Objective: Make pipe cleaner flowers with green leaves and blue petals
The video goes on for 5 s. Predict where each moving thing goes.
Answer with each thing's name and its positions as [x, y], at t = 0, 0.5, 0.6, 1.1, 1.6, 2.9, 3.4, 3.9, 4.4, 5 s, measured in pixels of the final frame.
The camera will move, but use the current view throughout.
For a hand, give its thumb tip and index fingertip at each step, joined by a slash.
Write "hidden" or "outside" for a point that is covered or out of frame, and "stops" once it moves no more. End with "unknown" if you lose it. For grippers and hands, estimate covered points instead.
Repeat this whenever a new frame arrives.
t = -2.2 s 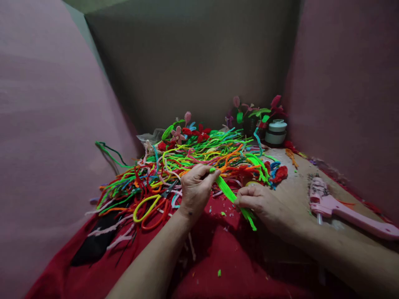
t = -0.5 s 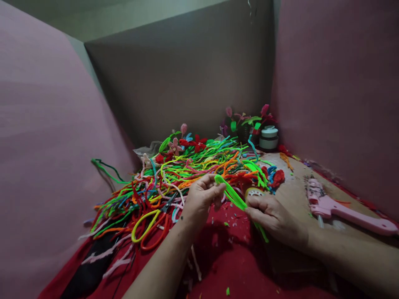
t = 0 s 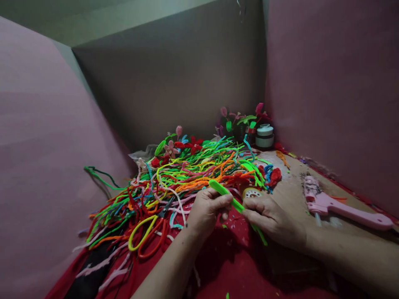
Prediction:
green pipe cleaner leaf: [233, 202] [237, 205] [237, 205] [241, 210] [247, 217] [240, 192] [239, 191] [240, 192] [240, 193] [239, 199]
left hand: [233, 196]/[230, 201] [235, 195]/[233, 203] [232, 193]/[228, 204] [232, 195]/[230, 202] [232, 198]/[233, 202] [243, 201]/[240, 205] [236, 199]/[238, 200] [239, 202]/[239, 218] [241, 206]/[242, 196] [236, 198]/[240, 194]
right hand: [243, 210]/[258, 220] [236, 211]/[247, 225] [237, 211]/[249, 225] [235, 207]/[246, 229] [237, 212]/[252, 233] [245, 182]/[245, 185] [244, 188]/[243, 183] [242, 186]/[239, 183] [242, 184]/[242, 185] [238, 194]/[235, 197]

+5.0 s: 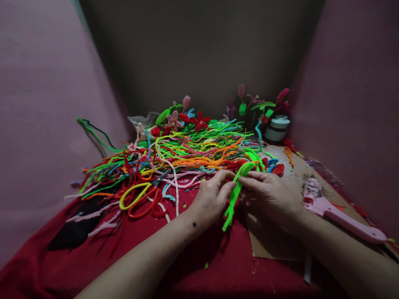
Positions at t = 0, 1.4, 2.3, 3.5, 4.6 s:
green pipe cleaner leaf: [238, 185] [240, 205] [240, 203] [238, 195] [240, 201]
left hand: [236, 184]/[239, 180] [238, 186]/[232, 193] [238, 186]/[233, 193] [237, 181]/[235, 186] [234, 182]/[233, 185]
right hand: [239, 180]/[234, 183] [234, 196]/[235, 205] [231, 200]/[238, 214] [234, 189]/[231, 198] [230, 192]/[230, 201]

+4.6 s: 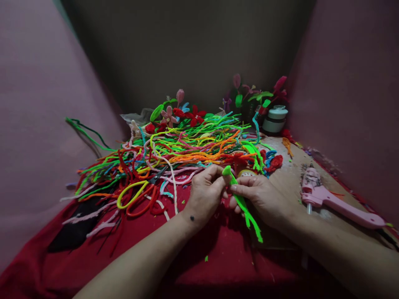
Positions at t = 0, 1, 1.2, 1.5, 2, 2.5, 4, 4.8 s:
green pipe cleaner leaf: [238, 195] [235, 197] [233, 192] [229, 190] [232, 187] [231, 183] [272, 129] [227, 161]
left hand: [231, 176]/[230, 179] [225, 170]/[224, 175] [222, 169]/[221, 173] [219, 168]/[218, 172] [231, 178]/[229, 186] [233, 177]/[231, 182] [224, 174]/[222, 176] [238, 184]/[236, 191]
right hand: [227, 187]/[228, 195] [226, 193]/[230, 203] [225, 197]/[227, 204] [224, 198]/[226, 203] [224, 193]/[219, 199] [226, 192]/[221, 201] [273, 140]/[274, 135] [231, 170]/[226, 165]

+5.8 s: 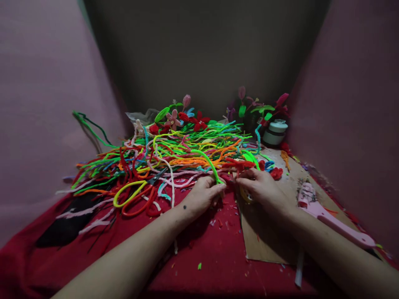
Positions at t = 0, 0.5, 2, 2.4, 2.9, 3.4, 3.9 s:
green pipe cleaner leaf: [211, 164] [221, 161] [244, 165] [245, 164] [242, 165] [246, 160] [246, 160]
red pipe cleaner flower: [245, 164] [254, 159] [252, 172] [256, 173] [255, 178] [258, 177] [262, 175]
yellow tape roll: hidden [250, 192] [242, 201] [243, 201] [244, 200] [248, 204] [248, 202]
left hand: [228, 184]/[225, 194] [232, 186]/[234, 193] [240, 190]/[233, 205] [239, 190]/[238, 200] [234, 193]/[239, 196] [236, 189]/[229, 203] [244, 194]/[236, 205]

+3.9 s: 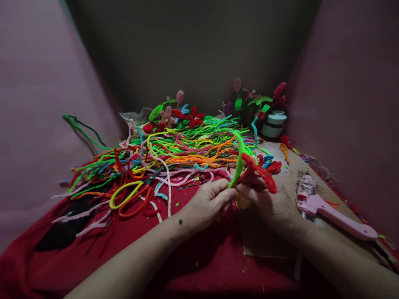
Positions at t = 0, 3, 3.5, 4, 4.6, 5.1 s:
green pipe cleaner leaf: [241, 156] [284, 164] [281, 175] [274, 167] [259, 168] [247, 160]
red pipe cleaner flower: [257, 171] [259, 179] [258, 169] [251, 161] [259, 165] [270, 181]
left hand: [239, 191]/[231, 203] [236, 198]/[230, 206] [237, 194]/[237, 200] [235, 186]/[232, 199] [233, 192]/[235, 197] [235, 204]/[234, 215]
right hand: [236, 186]/[232, 182] [242, 189]/[239, 189] [239, 188]/[233, 182] [234, 199]/[235, 189] [236, 189]/[234, 174] unknown

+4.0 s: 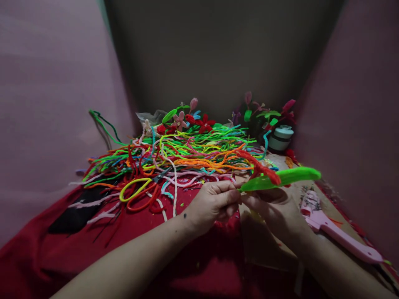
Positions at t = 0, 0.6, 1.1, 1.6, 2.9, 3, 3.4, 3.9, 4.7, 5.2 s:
green pipe cleaner leaf: [282, 177] [267, 176] [256, 167] [251, 159] [256, 166] [258, 165] [257, 162] [243, 163] [238, 164] [241, 164]
red pipe cleaner flower: [260, 169] [267, 174] [277, 189] [263, 179] [247, 160] [251, 160] [260, 166] [256, 170] [254, 169] [254, 175]
left hand: [243, 191]/[239, 203] [240, 196]/[241, 202] [242, 208]/[240, 218] [242, 197]/[242, 204] [233, 184]/[231, 195] [232, 186]/[234, 195] [235, 189]/[235, 194] [228, 187]/[223, 199] [229, 189]/[231, 201] [227, 188]/[227, 196]
right hand: [241, 203]/[242, 194] [243, 194]/[243, 180] unknown

